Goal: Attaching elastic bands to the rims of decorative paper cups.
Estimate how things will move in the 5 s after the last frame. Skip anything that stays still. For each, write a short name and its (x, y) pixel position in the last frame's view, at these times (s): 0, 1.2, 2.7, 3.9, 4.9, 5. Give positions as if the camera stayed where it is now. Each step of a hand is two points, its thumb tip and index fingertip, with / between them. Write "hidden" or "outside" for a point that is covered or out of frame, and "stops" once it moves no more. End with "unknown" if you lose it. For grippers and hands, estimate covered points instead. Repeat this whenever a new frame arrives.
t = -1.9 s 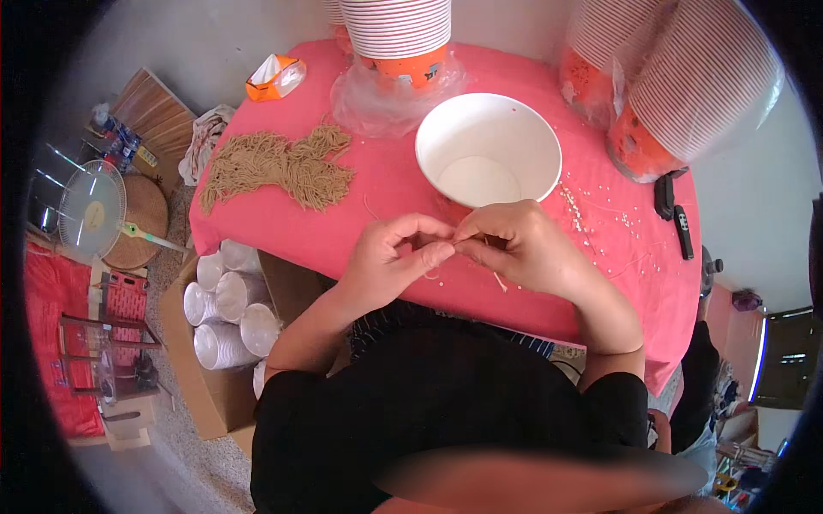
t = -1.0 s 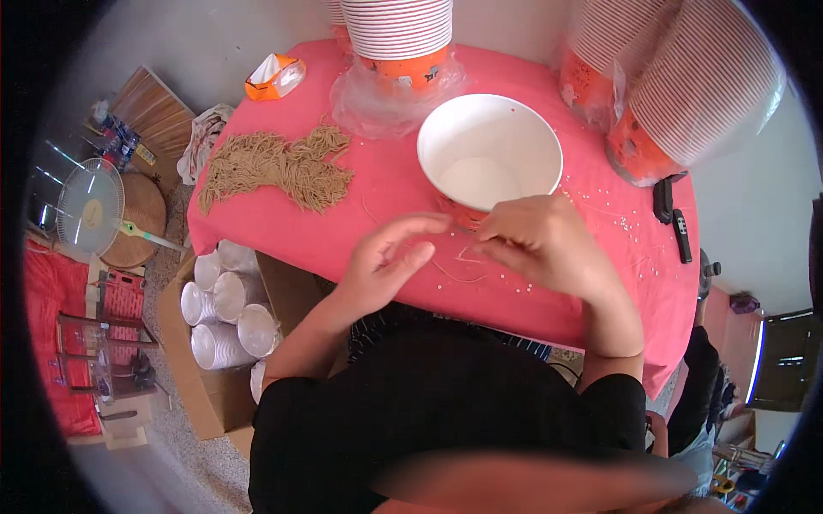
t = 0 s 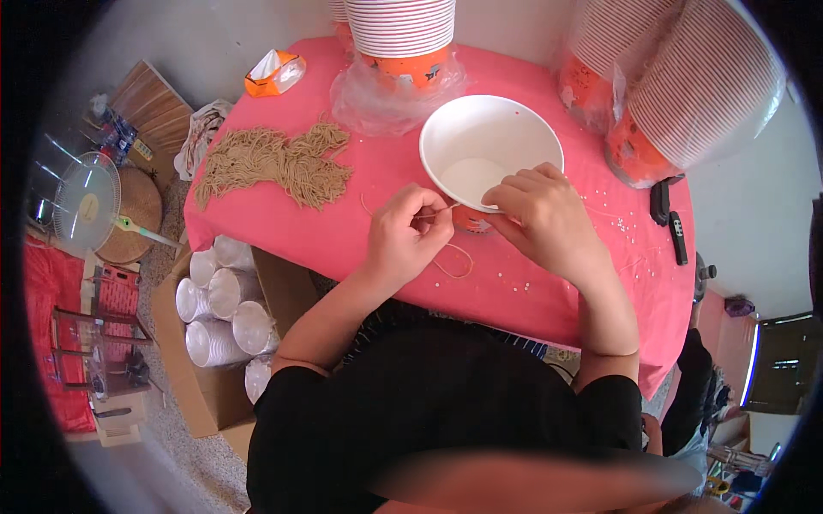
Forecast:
tan twine string: (453, 254) (448, 248) (482, 184) (477, 177) (500, 237) (500, 244)
left hand: (445, 211)/(438, 211) (449, 209)/(444, 202) (459, 173)/(459, 173) (453, 185)/(460, 182) (452, 196)/(460, 194) (455, 200)/(461, 194)
right hand: (494, 221)/(499, 207) (482, 179)/(481, 173) (510, 182)/(514, 182) (501, 181)/(503, 171) (471, 196)/(478, 188) (472, 197)/(478, 190)

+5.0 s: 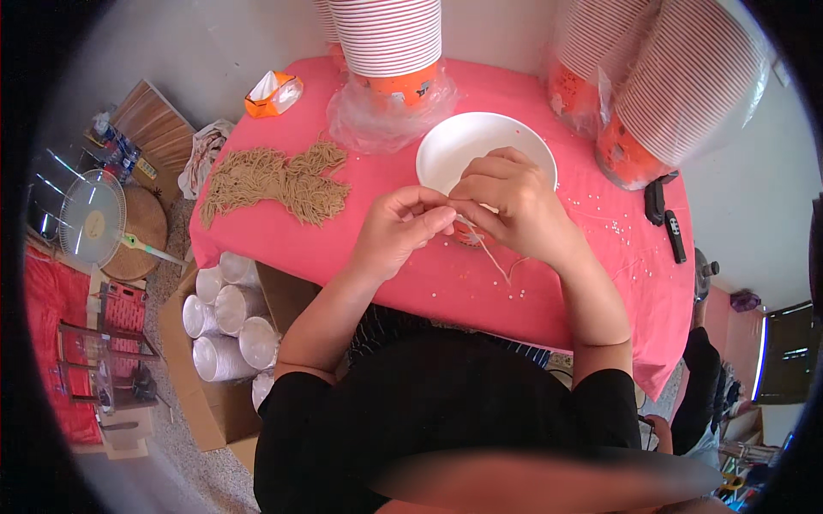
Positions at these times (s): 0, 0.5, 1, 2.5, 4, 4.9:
tan twine string: (490, 252) (489, 251) (475, 255) (448, 195) (458, 217) (499, 175)
right hand: (459, 208)/(465, 201) (460, 202)/(462, 202) (456, 203)/(465, 214) (460, 199)/(459, 190) (474, 200)/(475, 189) (540, 155)/(546, 147)

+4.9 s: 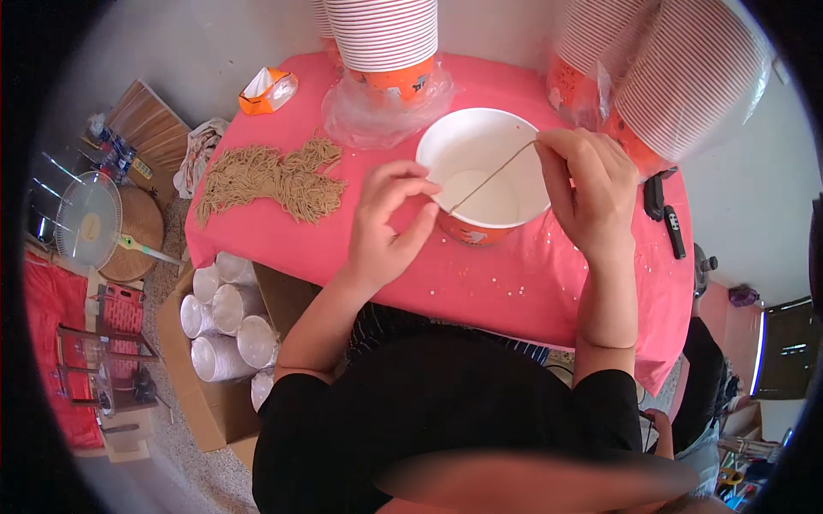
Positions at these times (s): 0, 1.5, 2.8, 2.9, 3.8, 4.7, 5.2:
orange Halloween paper bucket: (484, 175) (483, 152) (479, 153) (479, 153) (479, 153) (501, 141) (504, 143)
tan twine string: (499, 171) (519, 134) (505, 146) (504, 134) (499, 144) (526, 132) (527, 130)
left hand: (434, 210)/(434, 198) (444, 224)/(453, 226) (423, 181)/(422, 174) (449, 198)/(449, 189) (416, 167)/(421, 156) (430, 218)/(445, 201) (433, 220)/(449, 201)
right hand: (541, 151)/(547, 142) (572, 108)/(563, 98) (531, 155)/(520, 122) (484, 212)/(460, 151) (482, 177)/(485, 173) (482, 215)/(485, 206) (477, 220)/(487, 212)

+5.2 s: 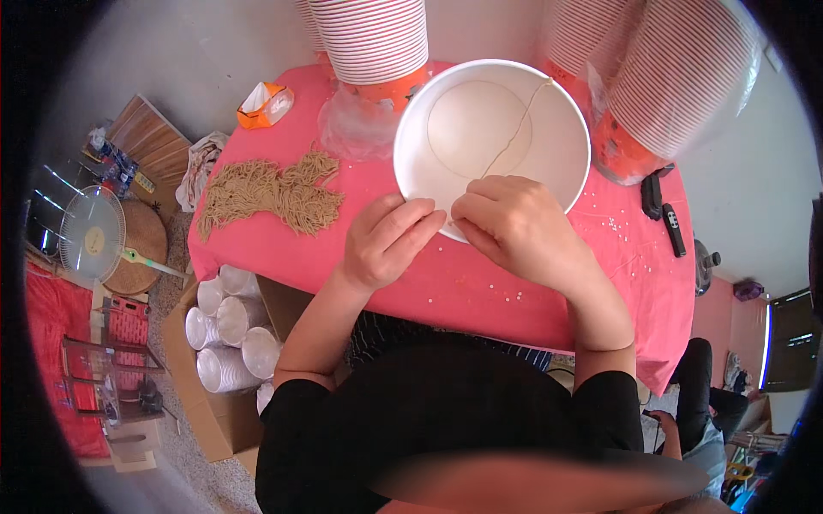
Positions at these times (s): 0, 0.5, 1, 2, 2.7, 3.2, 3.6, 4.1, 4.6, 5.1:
orange Halloween paper bucket: (491, 150) (491, 152) (484, 156) (486, 168) (495, 183) stops
tan twine string: (514, 136) (511, 139) (499, 152) (496, 153) (489, 158) (503, 166) (505, 166) (503, 168) (505, 165) (463, 198)
left hand: (427, 229)/(440, 210) (429, 224)/(439, 208) (432, 213)/(444, 202) (444, 209)/(437, 205) (433, 214)/(431, 201) (441, 217)/(444, 199) (441, 219)/(448, 221) (441, 207)/(444, 210) (464, 228)/(469, 222) (444, 202)/(453, 208)
right hand: (469, 228)/(477, 220) (462, 226)/(465, 217) (471, 233)/(462, 218) (468, 207)/(457, 201) (470, 220)/(460, 203) (463, 227)/(459, 216) (464, 218)/(468, 210) (478, 224)/(469, 215) (469, 212)/(460, 203) (477, 201)/(470, 189)

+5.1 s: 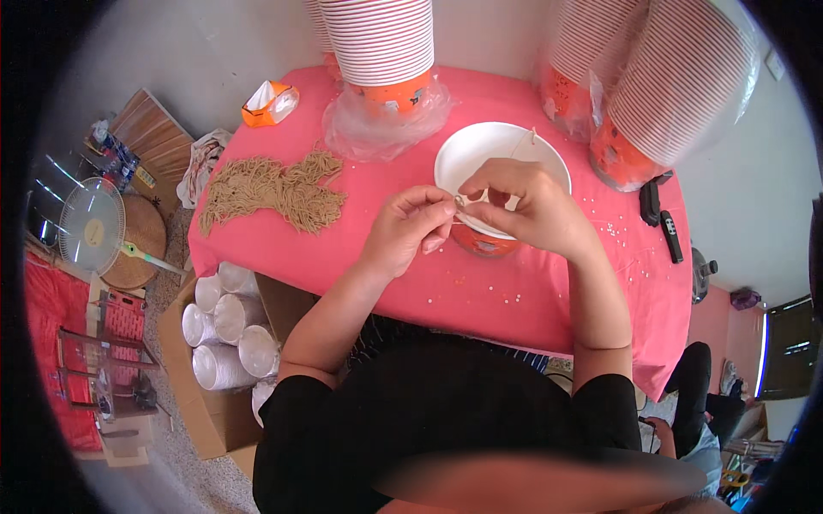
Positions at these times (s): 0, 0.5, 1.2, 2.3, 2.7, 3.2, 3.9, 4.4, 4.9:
tan twine string: (465, 199) (470, 191) (475, 196) (462, 210) (456, 211) (456, 211) (458, 213) (504, 168) (507, 166)
left hand: (447, 203)/(455, 209) (450, 205)/(457, 208) (447, 211)/(454, 210) (452, 216)/(455, 209) (450, 218)/(447, 211) (450, 215)/(447, 208) (448, 216)/(449, 208) (439, 204)/(440, 203) (435, 201)/(439, 202)
right hand: (479, 202)/(473, 191) (489, 190)/(490, 188) (499, 193)/(506, 196) (469, 204)/(477, 201) (460, 212)/(469, 215) (463, 205)/(469, 214) (461, 210)/(476, 221) (457, 216)/(459, 207) (457, 215)/(456, 199)

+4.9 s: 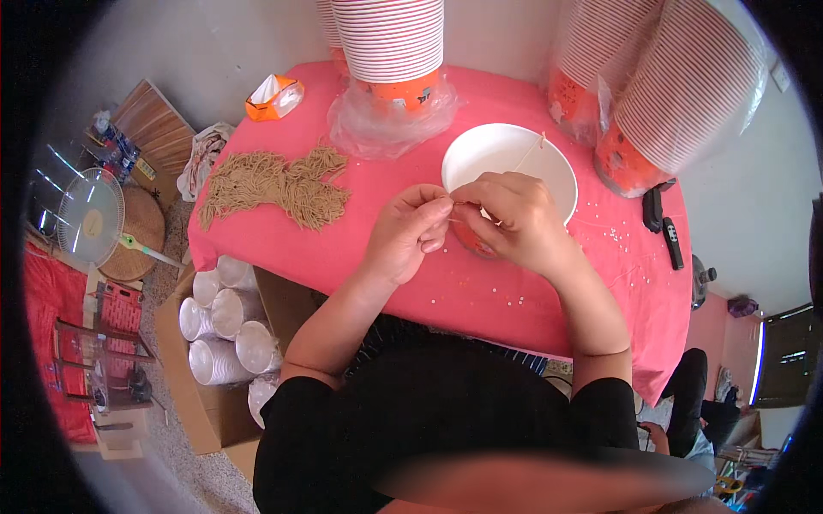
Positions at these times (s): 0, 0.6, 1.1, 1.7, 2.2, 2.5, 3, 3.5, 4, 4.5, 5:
orange Halloween paper bucket: (507, 185) (507, 185) (499, 184) (501, 184) (496, 188) (496, 188) (496, 188) (496, 188) (496, 197) (478, 180) (474, 176)
tan twine string: (517, 168) (518, 167) (467, 196) (476, 195) (477, 199) (471, 200) (506, 181) (509, 182) (498, 202) (457, 196) (451, 183)
left hand: (443, 201)/(447, 202) (444, 207)/(448, 205) (439, 207)/(444, 206) (444, 214)/(448, 208) (471, 206)/(472, 199) (464, 206)/(463, 204) (460, 222)/(456, 215) (470, 230)/(465, 215) (460, 235)/(454, 219) (408, 191)/(402, 177) (399, 186)/(396, 176)
right hand: (466, 216)/(465, 200) (468, 210)/(470, 201) (489, 200)/(490, 193) (500, 192)/(504, 186) (492, 219)/(492, 202) (496, 216)/(493, 198) (553, 155)/(559, 153) (547, 155)/(554, 152) (540, 182)/(541, 176) (516, 215)/(514, 202) (518, 197)/(512, 182)

